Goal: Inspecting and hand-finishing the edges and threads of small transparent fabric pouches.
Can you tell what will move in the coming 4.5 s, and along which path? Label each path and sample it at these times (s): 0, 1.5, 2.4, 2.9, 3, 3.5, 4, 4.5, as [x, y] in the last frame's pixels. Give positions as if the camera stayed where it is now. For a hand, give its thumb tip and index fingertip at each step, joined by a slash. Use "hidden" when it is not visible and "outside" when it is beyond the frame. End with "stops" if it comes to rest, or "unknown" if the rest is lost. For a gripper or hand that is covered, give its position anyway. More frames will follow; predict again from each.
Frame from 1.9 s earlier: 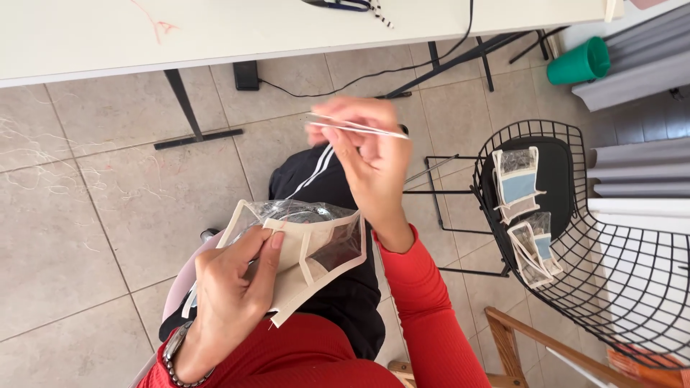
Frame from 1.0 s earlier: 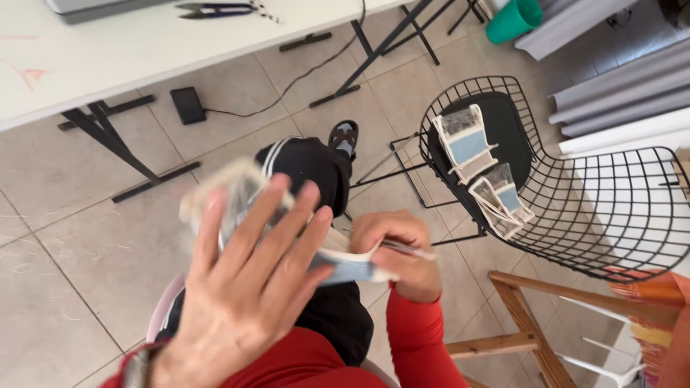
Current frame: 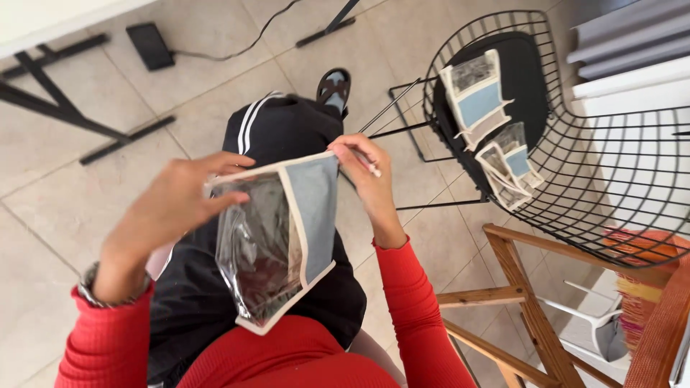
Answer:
clear pouch with cream trim and blue panel: [276, 237] [315, 266] [297, 267] [307, 263] [306, 266] [291, 267] [265, 266] [255, 263]
pink and silver tweezers: [367, 163] [363, 266] [357, 273] [376, 259] [384, 250] [233, 73] outside [280, 198]
left hand: [244, 199]/[257, 164] [309, 240]/[314, 228] [300, 244]/[303, 236] [303, 245]/[305, 236] [302, 244]/[304, 235] [286, 246]/[284, 238] [255, 250]/[265, 241] [250, 243]/[247, 230]
right hand: [332, 146]/[328, 146] [328, 242]/[344, 251] [322, 247]/[336, 258] [346, 223]/[356, 236] [362, 215]/[360, 222] [205, 81]/[200, 66] outside [242, 193]/[230, 167]

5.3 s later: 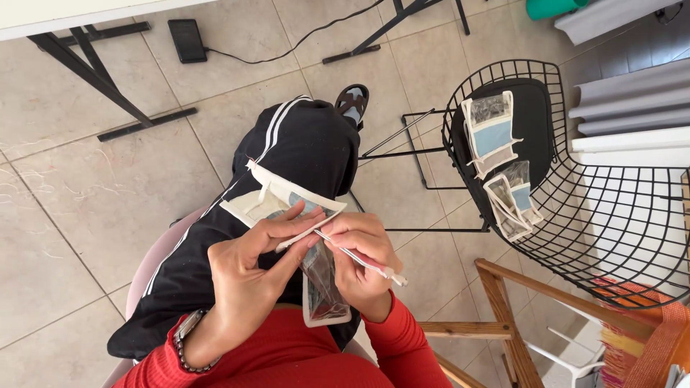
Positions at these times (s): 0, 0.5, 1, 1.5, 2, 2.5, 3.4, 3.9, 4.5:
clear pouch with cream trim and blue panel: [307, 242] [307, 244] [305, 246] [287, 246] [288, 243] [282, 241] [274, 240] [284, 261] [261, 257]
pink and silver tweezers: [358, 257] [358, 251] [367, 235] [395, 270] [403, 283] [433, 244] [422, 238] [126, 41] [306, 44]
left hand: [312, 240]/[313, 224] [310, 234]/[312, 220] [310, 235]/[302, 228] [315, 264]/[313, 283] [319, 284]/[321, 283] [325, 269]/[317, 279] [323, 274]/[303, 279] [295, 260]/[286, 272] [246, 204]/[263, 199]
right hand: [331, 232]/[341, 243] [328, 228]/[339, 237] [343, 225]/[351, 226] [353, 271]/[358, 265] [360, 261]/[359, 267] [407, 238]/[389, 239] [383, 232]/[357, 237] [177, 60]/[142, 39] [278, 73]/[274, 66]

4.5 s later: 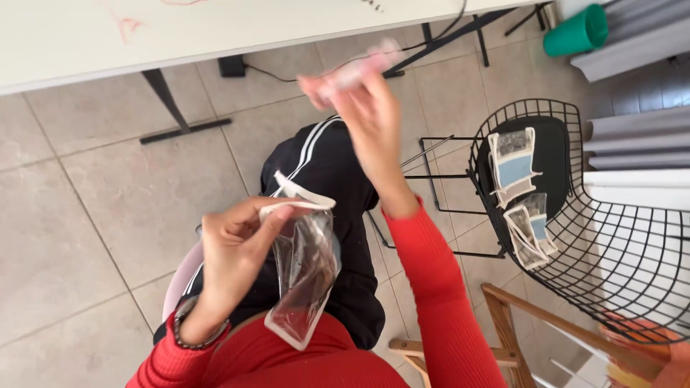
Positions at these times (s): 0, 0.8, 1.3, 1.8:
clear pouch with cream trim and blue panel: [302, 259] [339, 239] [366, 230] [391, 278]
pink and silver tweezers: [356, 71] [452, 297] [453, 270] [462, 239]
left hand: [292, 209]/[306, 205] [353, 265]/[361, 233] [371, 297]/[377, 263] [419, 257]/[427, 221]
right hand: [329, 95]/[325, 88] [456, 289]/[416, 263] [435, 247]/[424, 242] [434, 222]/[427, 218]

